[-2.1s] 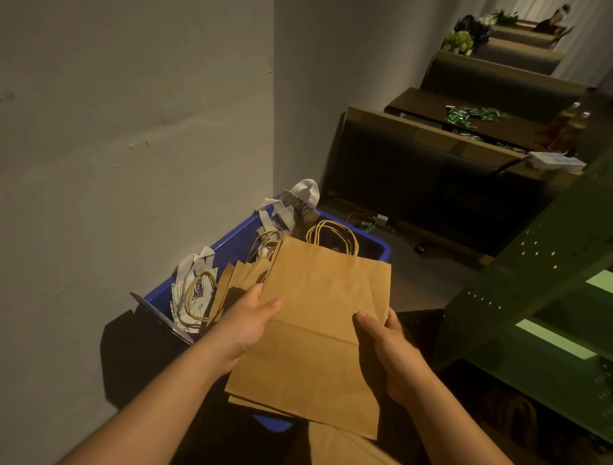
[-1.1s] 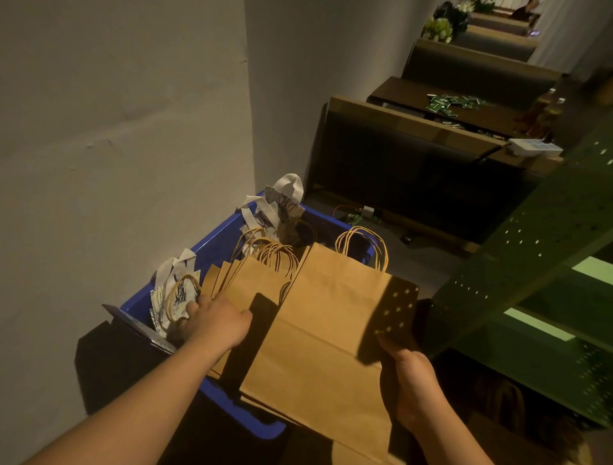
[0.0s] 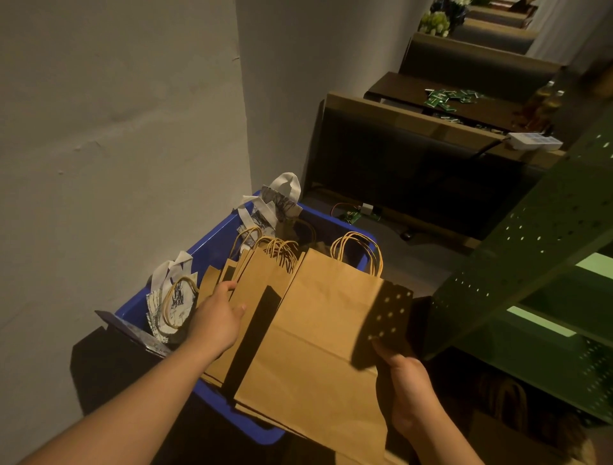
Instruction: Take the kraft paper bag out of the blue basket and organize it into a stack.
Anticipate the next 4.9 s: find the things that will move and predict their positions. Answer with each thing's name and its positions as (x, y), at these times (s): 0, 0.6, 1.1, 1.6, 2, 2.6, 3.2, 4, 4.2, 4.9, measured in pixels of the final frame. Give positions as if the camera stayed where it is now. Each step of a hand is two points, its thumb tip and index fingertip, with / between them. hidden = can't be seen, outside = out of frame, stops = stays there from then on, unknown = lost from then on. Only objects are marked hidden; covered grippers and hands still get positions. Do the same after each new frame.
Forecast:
stack of kraft paper bags: (324, 350) (323, 351) (326, 341) (326, 299) (327, 307) (333, 350) (337, 352) (339, 357) (337, 358) (339, 313)
plain kraft paper bags: (249, 312) (248, 312) (259, 298) (253, 261) (270, 246) hidden hidden hidden hidden hidden
plain kraft paper bags: hidden hidden hidden hidden hidden (241, 294) (251, 310) (252, 309) (253, 310) (241, 265)
left hand: (244, 303)/(232, 279) (240, 309)/(229, 274) (257, 296)/(249, 284) (252, 252)/(259, 226) (268, 260)/(283, 258) (306, 291)/(283, 262) (251, 299)/(249, 306) (244, 306)/(227, 293) (247, 306)/(235, 287) (228, 247)/(238, 230)
right hand: (370, 343)/(366, 350) (369, 341)/(364, 347) (373, 333)/(361, 339) (380, 299)/(376, 297) (379, 300)/(377, 292) (383, 321)/(385, 332) (389, 353)/(388, 354) (390, 354)/(389, 353) (390, 353)/(389, 348) (398, 310)/(396, 317)

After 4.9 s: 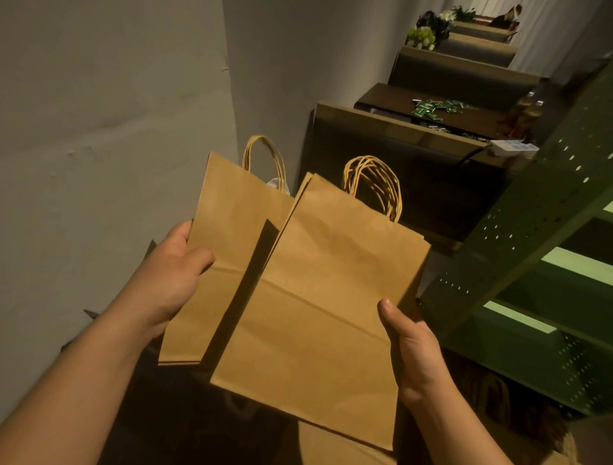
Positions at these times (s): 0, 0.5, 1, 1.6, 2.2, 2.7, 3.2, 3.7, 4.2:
stack of kraft paper bags: (324, 309) (321, 309) (323, 333) (327, 355) (336, 366) (334, 360) (336, 357) (336, 358) (335, 350)
plain kraft paper bags: (228, 264) (247, 273) hidden hidden hidden hidden hidden hidden hidden
plain kraft paper bags: hidden hidden (210, 303) (210, 303) (210, 303) (210, 303) (210, 303) (226, 294) (234, 283)
kraft paper bag with white label: hidden hidden hidden (270, 289) (270, 289) (270, 289) (270, 289) (270, 289) (271, 274)
left hand: (216, 246)/(225, 230) (259, 248)/(265, 247) (301, 298)/(281, 263) (303, 297)/(275, 278) (255, 324)/(248, 335) (258, 323)/(252, 335) (250, 322)/(241, 319) (225, 310)/(210, 306) (231, 266)/(215, 249)
right hand: (379, 305)/(378, 312) (374, 292)/(374, 288) (371, 315)/(371, 321) (369, 333)/(372, 333) (378, 348)/(385, 348) (378, 348)/(375, 354) (380, 348)/(371, 365) (379, 349)/(371, 365) (381, 345)/(374, 359)

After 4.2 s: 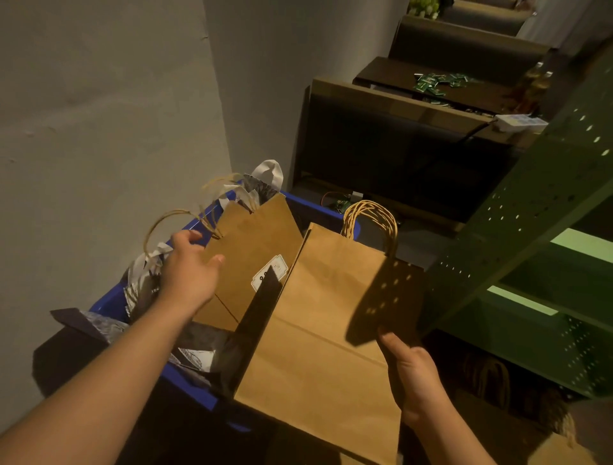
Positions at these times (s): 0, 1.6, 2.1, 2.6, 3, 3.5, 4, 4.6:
stack of kraft paper bags: (330, 338) hidden (319, 319) (335, 310) (320, 308) (333, 305) (321, 278) (320, 341)
plain kraft paper bags: (220, 273) hidden hidden (243, 281) (221, 278) (220, 287) (229, 268) hidden
kraft paper bag with white label: (257, 264) hidden hidden hidden hidden hidden hidden (223, 267)

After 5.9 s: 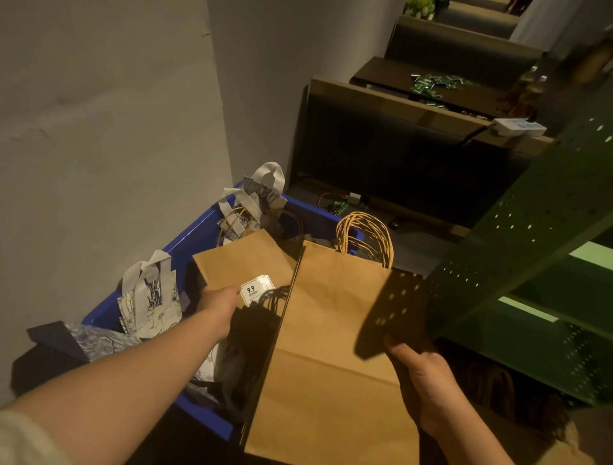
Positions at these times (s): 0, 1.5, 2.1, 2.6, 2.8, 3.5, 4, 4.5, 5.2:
stack of kraft paper bags: (337, 360) (355, 394) (349, 395) (349, 381) (359, 414) (335, 363) (327, 349) (325, 348) (345, 398)
kraft paper bag with white label: (247, 283) (322, 296) (314, 302) (324, 255) (326, 303) (337, 361) (331, 347) (328, 347) (357, 415)
left hand: (241, 288)/(228, 288) (347, 327)/(360, 303) (355, 346)/(357, 310) (268, 230)/(295, 199) (263, 260)/(280, 230) (296, 347)/(285, 324) (294, 292)/(274, 266) (297, 317)/(288, 305) (325, 372)/(319, 322)
right hand: (383, 341)/(389, 361) (385, 339)/(383, 361) (382, 331)/(379, 350) (389, 340)/(381, 361) (390, 336)/(380, 361) (415, 322)/(385, 334) (376, 326)/(374, 341) (380, 328)/(374, 343) (407, 391)/(412, 376)

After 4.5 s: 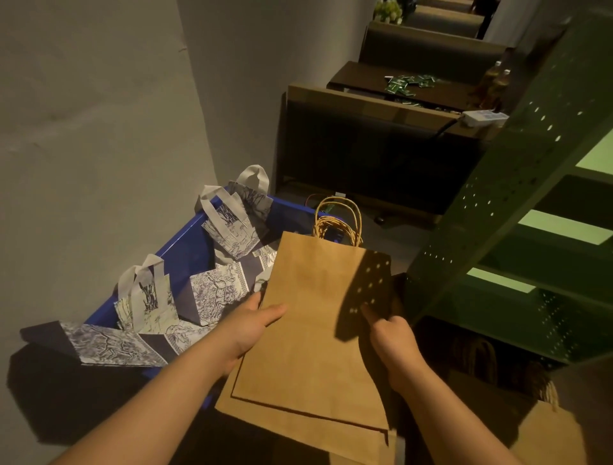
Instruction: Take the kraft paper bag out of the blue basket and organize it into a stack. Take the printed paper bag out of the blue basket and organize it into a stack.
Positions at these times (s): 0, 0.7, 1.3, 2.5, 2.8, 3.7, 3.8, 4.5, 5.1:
stack of kraft paper bags: (318, 336) (345, 384) (386, 444) (348, 419) (334, 418) stops
kraft paper bag with white label: (318, 328) (347, 384) (392, 447) (350, 419) (344, 432) (344, 432) (344, 432) hidden hidden
blue and white printed bags: (120, 347) (120, 347) (120, 347) (120, 347) (120, 347) (120, 347) (120, 347) (179, 301) (237, 277)
blue and white printed bags: (146, 302) (146, 302) (146, 302) (146, 302) (146, 302) (146, 302) (146, 302) (146, 302) (162, 303)
left hand: (288, 305)/(279, 296) (316, 351)/(308, 306) (356, 419)/(322, 400) (255, 430)/(268, 437) (259, 439)/(273, 441) (243, 411)/(256, 435) (211, 405)/(224, 431) (181, 311)/(169, 316) (158, 297)/(125, 282)
right hand: (365, 308)/(362, 323) (394, 362)/(400, 351) (427, 410)/(430, 393) (389, 421)/(407, 409) (390, 421)/(410, 407) (310, 338)/(304, 331) (287, 325)/(281, 320) (177, 352)/(170, 323) (246, 291)/(246, 295)

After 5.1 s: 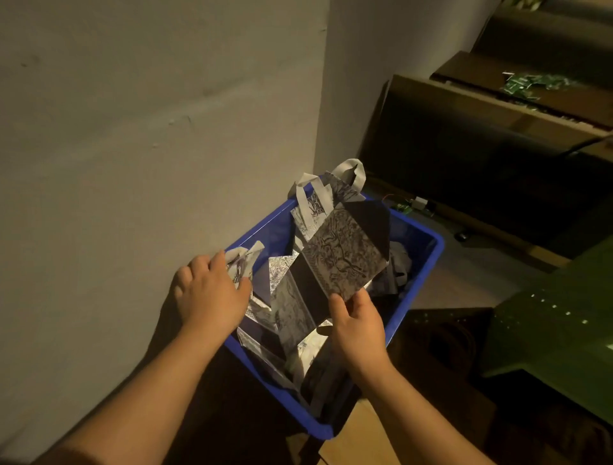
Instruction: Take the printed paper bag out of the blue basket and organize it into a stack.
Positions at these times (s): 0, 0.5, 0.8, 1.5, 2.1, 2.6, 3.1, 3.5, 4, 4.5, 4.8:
blue and white printed bags: (321, 273) (342, 271) (324, 286) (338, 256) (351, 276) (359, 283) (348, 311) (381, 315) (398, 310) (403, 320) (402, 328)
blue and white printed bags: (244, 278) (248, 270) (240, 246) (274, 240) (301, 256) (313, 262) hidden hidden hidden hidden hidden
blue and white printed bags: (311, 213) (311, 213) (311, 213) (311, 213) (311, 213) (311, 213) (311, 213) (311, 213) (310, 227) (312, 227) (316, 221)
left hand: (247, 275)/(221, 253) (237, 260)/(229, 264) (228, 213)/(225, 220) (269, 172)/(271, 175) (336, 242)/(340, 226) (308, 240)/(330, 245) (333, 254)/(335, 243) (307, 257)/(316, 264) (302, 236)/(292, 237) (313, 234)/(308, 237) (324, 226)/(322, 226)
right hand: (333, 292)/(333, 297) (370, 280)/(352, 276) (363, 282)/(372, 255) (371, 267)/(366, 256) (381, 275)/(386, 237) (397, 285)/(382, 272) (366, 305)/(385, 268) (397, 308)/(403, 291) (414, 306)/(423, 291) (418, 322)/(416, 317) (419, 326)/(419, 320)

